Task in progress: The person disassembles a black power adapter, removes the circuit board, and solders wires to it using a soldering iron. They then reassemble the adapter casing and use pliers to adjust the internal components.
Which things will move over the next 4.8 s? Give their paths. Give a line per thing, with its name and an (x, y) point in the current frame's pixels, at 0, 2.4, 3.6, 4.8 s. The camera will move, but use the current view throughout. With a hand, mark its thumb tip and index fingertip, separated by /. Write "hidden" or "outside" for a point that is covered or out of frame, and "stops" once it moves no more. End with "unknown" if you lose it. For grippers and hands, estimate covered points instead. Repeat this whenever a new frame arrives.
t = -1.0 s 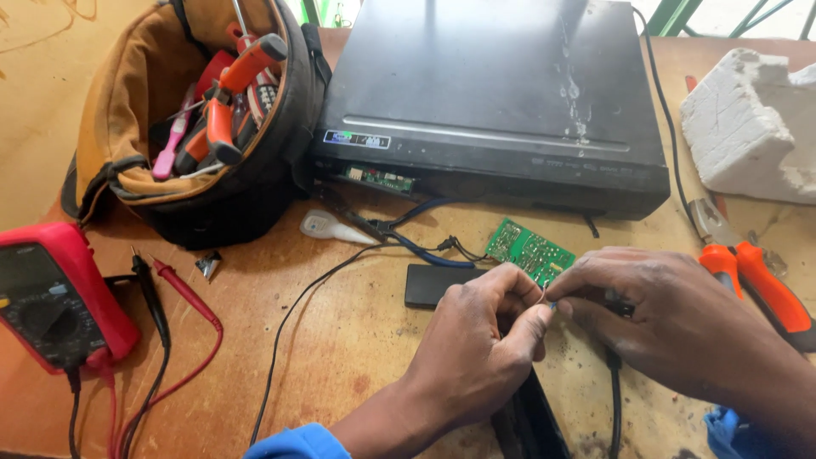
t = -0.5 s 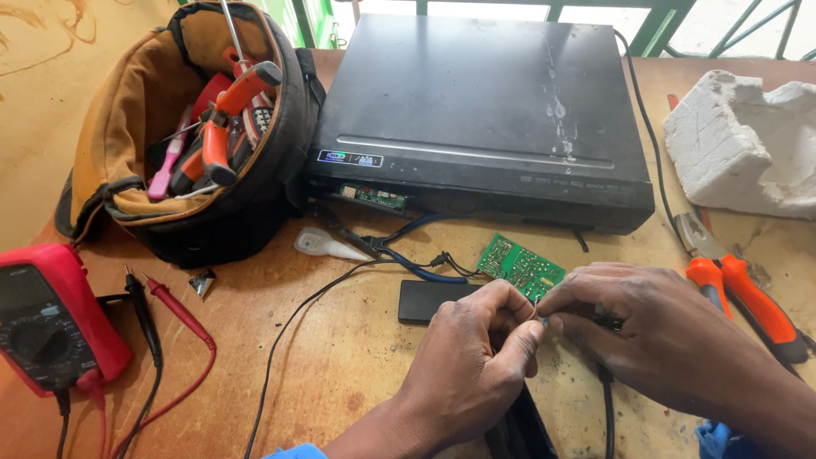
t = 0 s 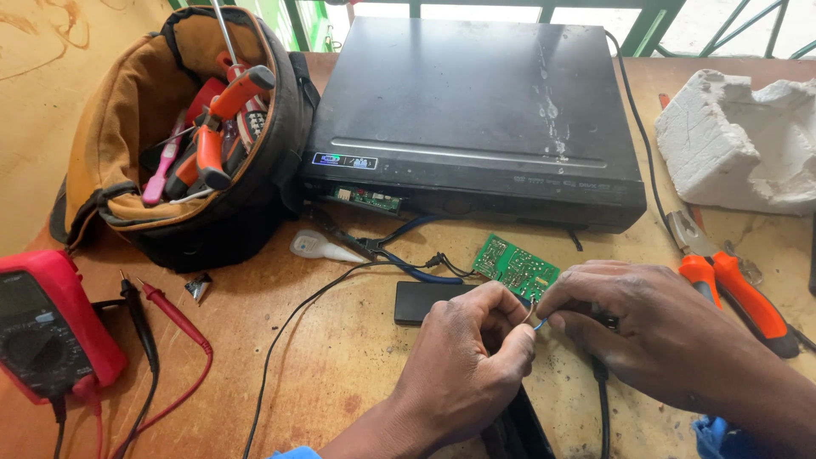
black power cord with plug and stripped wire ends: (533, 320) (539, 289) (550, 282) (557, 284)
left hand: (521, 332)/(524, 346) (266, 80)/(252, 55) unknown
right hand: (555, 321)/(543, 325) (567, 277)/(563, 284) (580, 272)/(574, 281) (568, 283)/(563, 296)

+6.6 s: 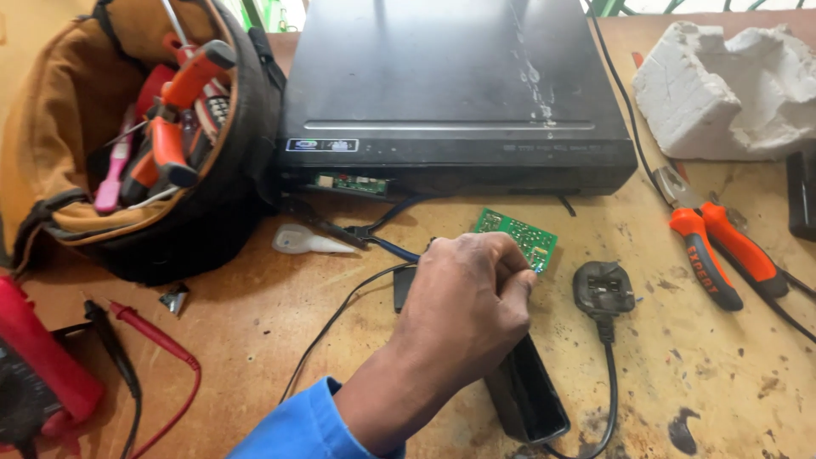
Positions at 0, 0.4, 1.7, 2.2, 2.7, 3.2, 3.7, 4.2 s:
black power cord with plug and stripped wire ends: (525, 275) (555, 270) (572, 250) (564, 250) (560, 248) (544, 250) stops
left hand: (529, 279)/(524, 293) (550, 276)/(549, 294) (569, 258)/(564, 275) (558, 257)/(555, 275) (551, 257)/(550, 272) (537, 257)/(535, 266) (537, 250)/(528, 256) (541, 260)/(537, 263)

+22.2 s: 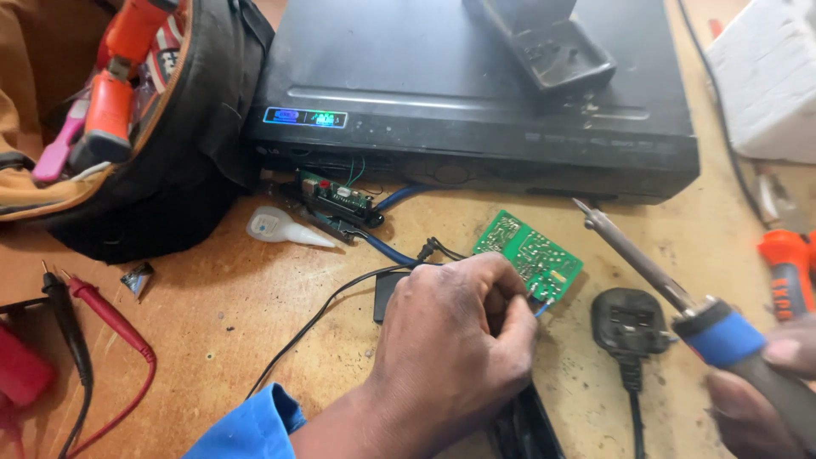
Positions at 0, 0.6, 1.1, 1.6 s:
black power cord with plug and stripped wire ends: (539, 310) (530, 336) (526, 346) (521, 369)
blue and grey soldering iron: (720, 338) (701, 324) (747, 213) (696, 97)
left hand: (520, 307)/(518, 319) (511, 334)/(507, 343) (504, 344)/(503, 347) (505, 343)/(500, 351)
right hand: (757, 336)/(741, 361) (712, 358)/(707, 345) (780, 272)/(788, 199) (719, 99)/(704, 74)

